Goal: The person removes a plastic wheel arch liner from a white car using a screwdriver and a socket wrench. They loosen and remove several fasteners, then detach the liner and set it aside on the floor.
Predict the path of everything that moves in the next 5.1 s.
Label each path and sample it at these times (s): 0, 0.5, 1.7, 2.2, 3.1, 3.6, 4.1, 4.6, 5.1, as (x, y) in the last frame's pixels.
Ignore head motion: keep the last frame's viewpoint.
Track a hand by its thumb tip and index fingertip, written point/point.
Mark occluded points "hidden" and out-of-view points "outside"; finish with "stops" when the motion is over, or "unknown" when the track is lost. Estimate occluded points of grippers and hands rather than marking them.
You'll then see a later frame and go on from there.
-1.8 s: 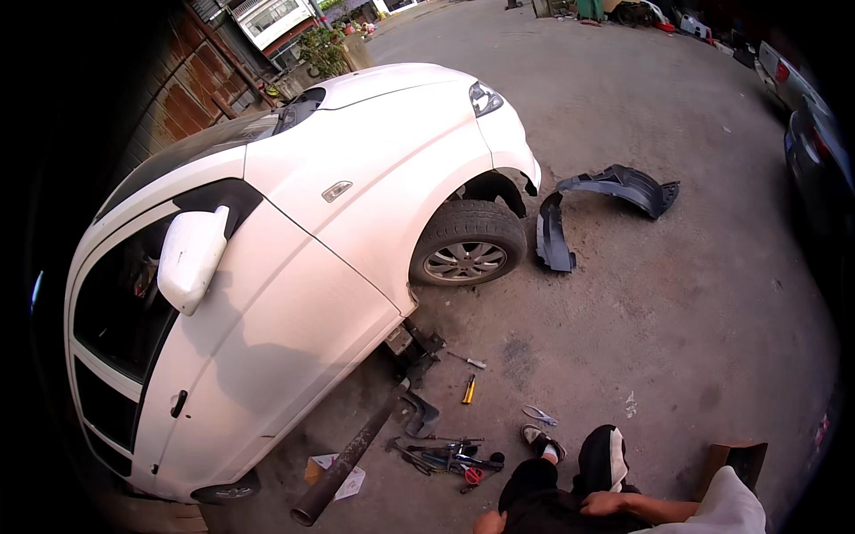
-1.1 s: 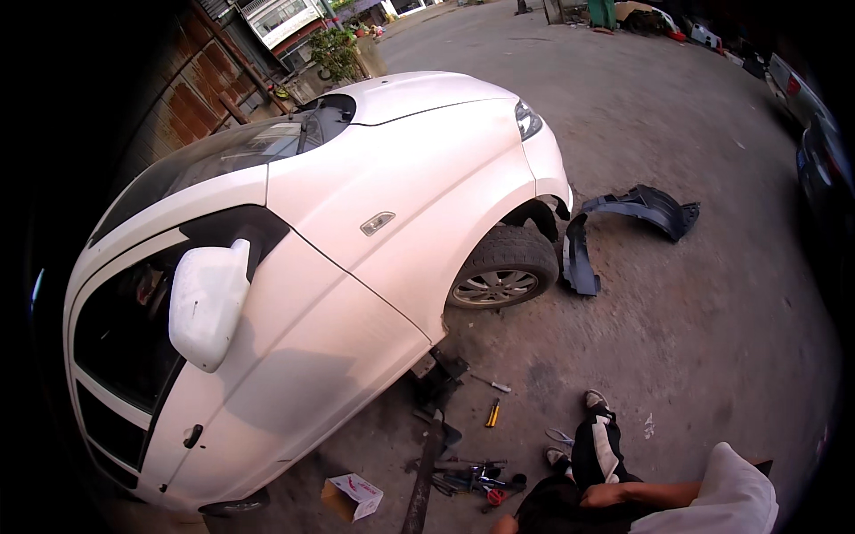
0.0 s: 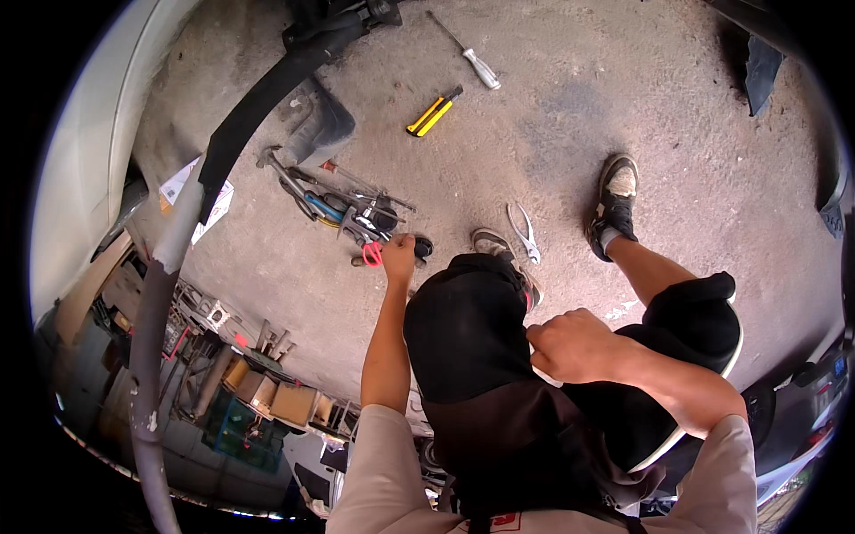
ratchet socket wrench: (375, 230) hidden (357, 200) (354, 200) (600, 183) (528, 193) (586, 334) (576, 323) (590, 321)
white-handled screwdriver: (472, 57) (472, 57) (472, 57) (472, 57) (472, 57) (472, 57) (472, 57) (459, 57) (420, 94)
small metal socket: hidden hidden hidden hidden (656, 54) (503, 107) hidden hidden hidden
left hand: (410, 234)/(409, 236) (382, 194)/(375, 195) (374, 193)/(370, 198) (364, 185)/(367, 189) (568, 152)/(571, 136) (474, 68)/(491, 88) (391, 148)/(389, 151) (478, 71)/(479, 61) (418, 101)/(410, 94)
right hand: (539, 354)/(548, 346) (581, 255)/(588, 248) (572, 257)/(580, 256) (558, 258)/(563, 253) (571, 128)/(584, 111) (514, 167)/(537, 174) (589, 235)/(600, 235) (595, 266)/(606, 271) (600, 264)/(613, 268)

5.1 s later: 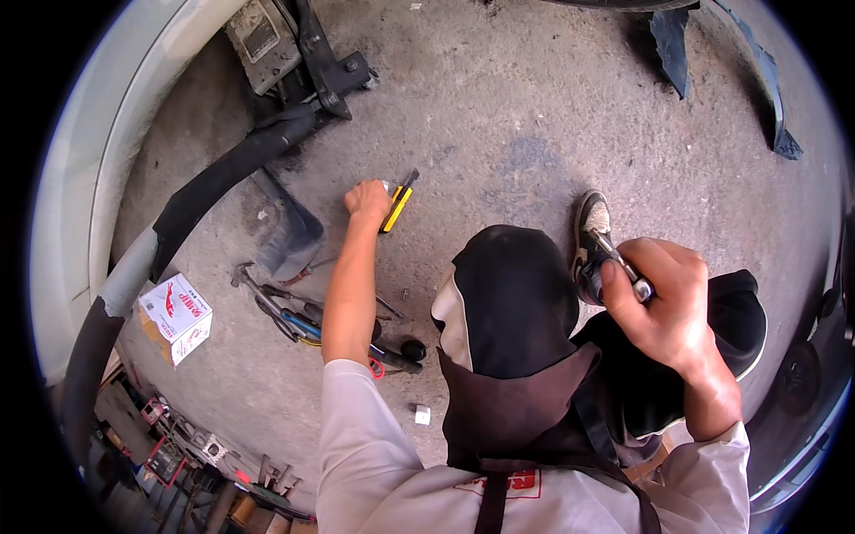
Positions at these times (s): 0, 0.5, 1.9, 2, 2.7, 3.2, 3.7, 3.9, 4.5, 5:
ratchet socket wrench: (637, 286) (631, 284) (597, 259) (584, 265) (551, 338) (543, 323) hidden hidden hidden hidden
white-handled screwdriver: (383, 187) (377, 237) stops
yellow utility knife: (398, 203) (403, 189) (410, 286) (401, 292) (361, 271) stops
silver pliers: hidden hidden (514, 289) (514, 289) (513, 304) (505, 299) (434, 245) (434, 230) stops
left hand: (383, 197)/(375, 193) (415, 193)/(395, 191) (434, 306)/(442, 309) (439, 312)/(443, 313) (458, 292)/(450, 279) (425, 289)/(421, 283) (443, 288)/(451, 291) (434, 288)/(443, 289) (453, 256)/(459, 252) (466, 233)/(471, 227)
right hand: (611, 270)/(626, 268) (603, 268)/(618, 267) (579, 250)/(600, 258) (566, 259)/(585, 266) (530, 315)/(535, 317) (513, 312)/(521, 314) (442, 255)/(449, 259) (471, 183)/(478, 180) (603, 85)/(600, 83) (596, 108)/(595, 100)

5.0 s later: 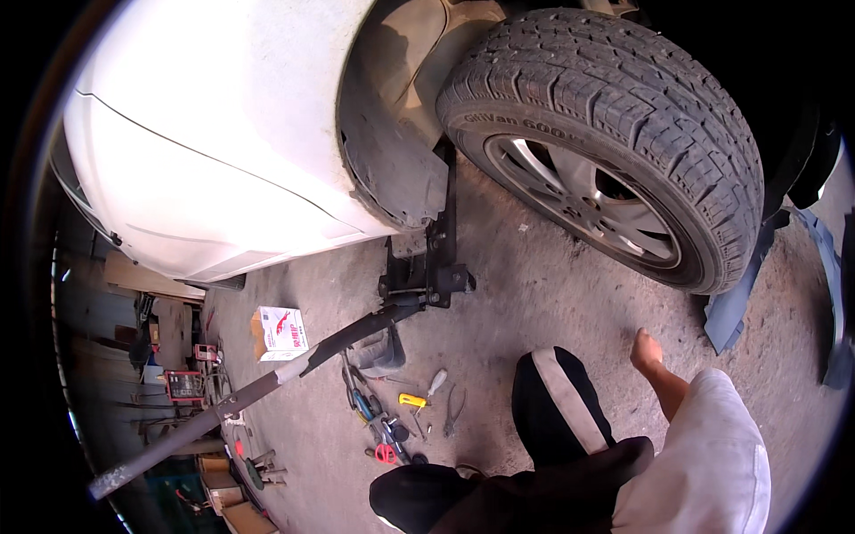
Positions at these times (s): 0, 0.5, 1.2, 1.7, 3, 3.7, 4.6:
ratchet socket wrench: hidden hidden hidden hidden (514, 388) (505, 314) (507, 241)
small metal socket: hidden hidden hidden hidden (474, 386) (458, 289) (478, 245)
left hand: (476, 417)/(485, 415) (425, 404)/(436, 400) (386, 417)/(388, 398) (414, 421)/(400, 420) (480, 390)/(486, 362) (438, 271)/(470, 284) (468, 238)/(480, 248)
right hand: (639, 348)/(642, 340) (635, 338)/(640, 334) (455, 389)/(445, 378) (465, 409)/(467, 393) (497, 393)/(496, 384) (481, 304)/(481, 301) (488, 244)/(487, 240)

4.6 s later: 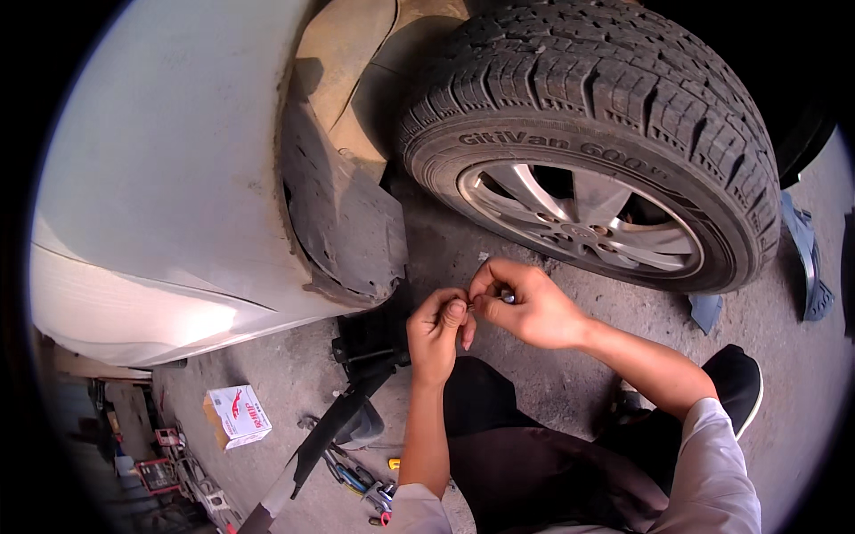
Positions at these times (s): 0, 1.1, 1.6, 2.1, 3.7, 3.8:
ratchet socket wrench: (508, 295) (423, 292) (422, 287) (405, 190) (372, 177) (367, 182)
small metal socket: (469, 306) hidden (391, 307) (381, 176) hidden hidden
left hand: (453, 298)/(466, 305) (393, 314)/(410, 333) (367, 304)/(392, 311) (452, 300)/(449, 290) (377, 173)/(369, 168) (370, 177)/(361, 175)
right hand: (484, 303)/(480, 298) (407, 310)/(406, 301) (424, 305)/(429, 308) (402, 202)/(404, 203) (384, 205)/(382, 187) (380, 206)/(379, 188)

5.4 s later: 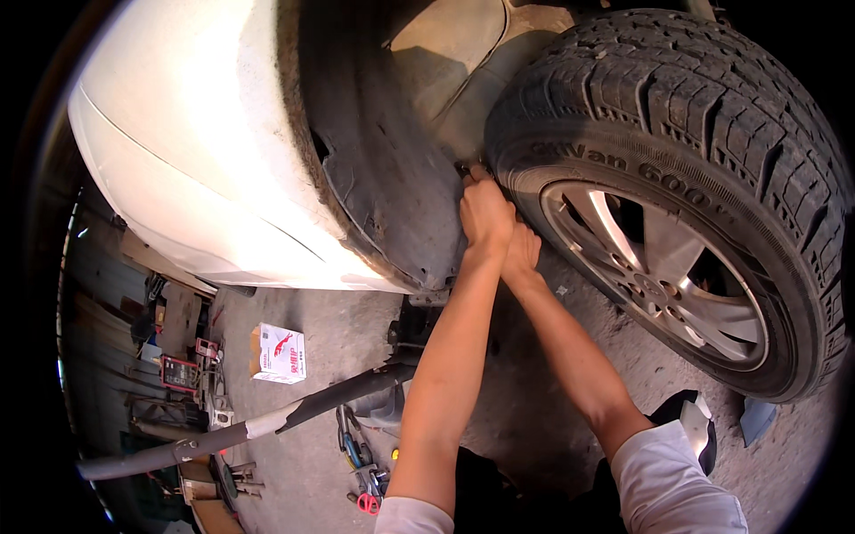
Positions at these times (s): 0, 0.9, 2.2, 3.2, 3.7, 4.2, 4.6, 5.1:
ratchet socket wrench: (481, 175) (486, 176) (494, 182) (498, 193) (487, 184) (486, 184) (479, 177) (478, 177)
left hand: (493, 195)/(480, 177) (483, 188)/(480, 168) (490, 175)/(484, 164) (491, 189)/(485, 181) (482, 178)/(479, 175) (480, 173)/(475, 168) (478, 170)/(470, 165) (478, 166)/(472, 161)
right hand: (484, 228)/(495, 234) (490, 225)/(503, 204) (500, 220)/(510, 234) (506, 217)/(504, 213) (475, 225)/(487, 209) (487, 222)/(491, 227) (467, 236)/(477, 235) (462, 231)/(467, 240)

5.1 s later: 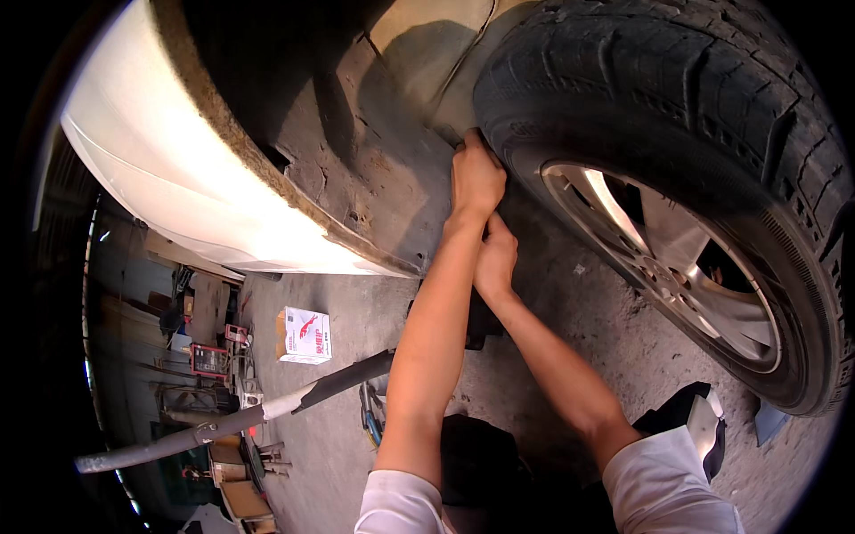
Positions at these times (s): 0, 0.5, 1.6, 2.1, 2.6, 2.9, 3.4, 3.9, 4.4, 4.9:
ratchet socket wrench: (485, 156) (484, 156) (482, 156) (479, 157) (506, 175) (485, 152) (504, 156) (507, 163) (510, 170) (512, 177)
left hand: (484, 146)/(478, 141) (486, 150)/(482, 148) (487, 149)/(481, 144) (488, 146)/(480, 147) (492, 150)/(486, 143) (489, 144)/(484, 141) (494, 148)/(488, 138) (500, 149)/(493, 141) (502, 148)/(496, 139) (494, 151)/(488, 145)
right hand: (470, 212)/(477, 221) (473, 222)/(484, 222) (465, 220)/(482, 226) (464, 227)/(478, 231) (512, 192)/(520, 196) (469, 219)/(485, 223) (498, 206)/(513, 212) (516, 196)/(529, 205) stops

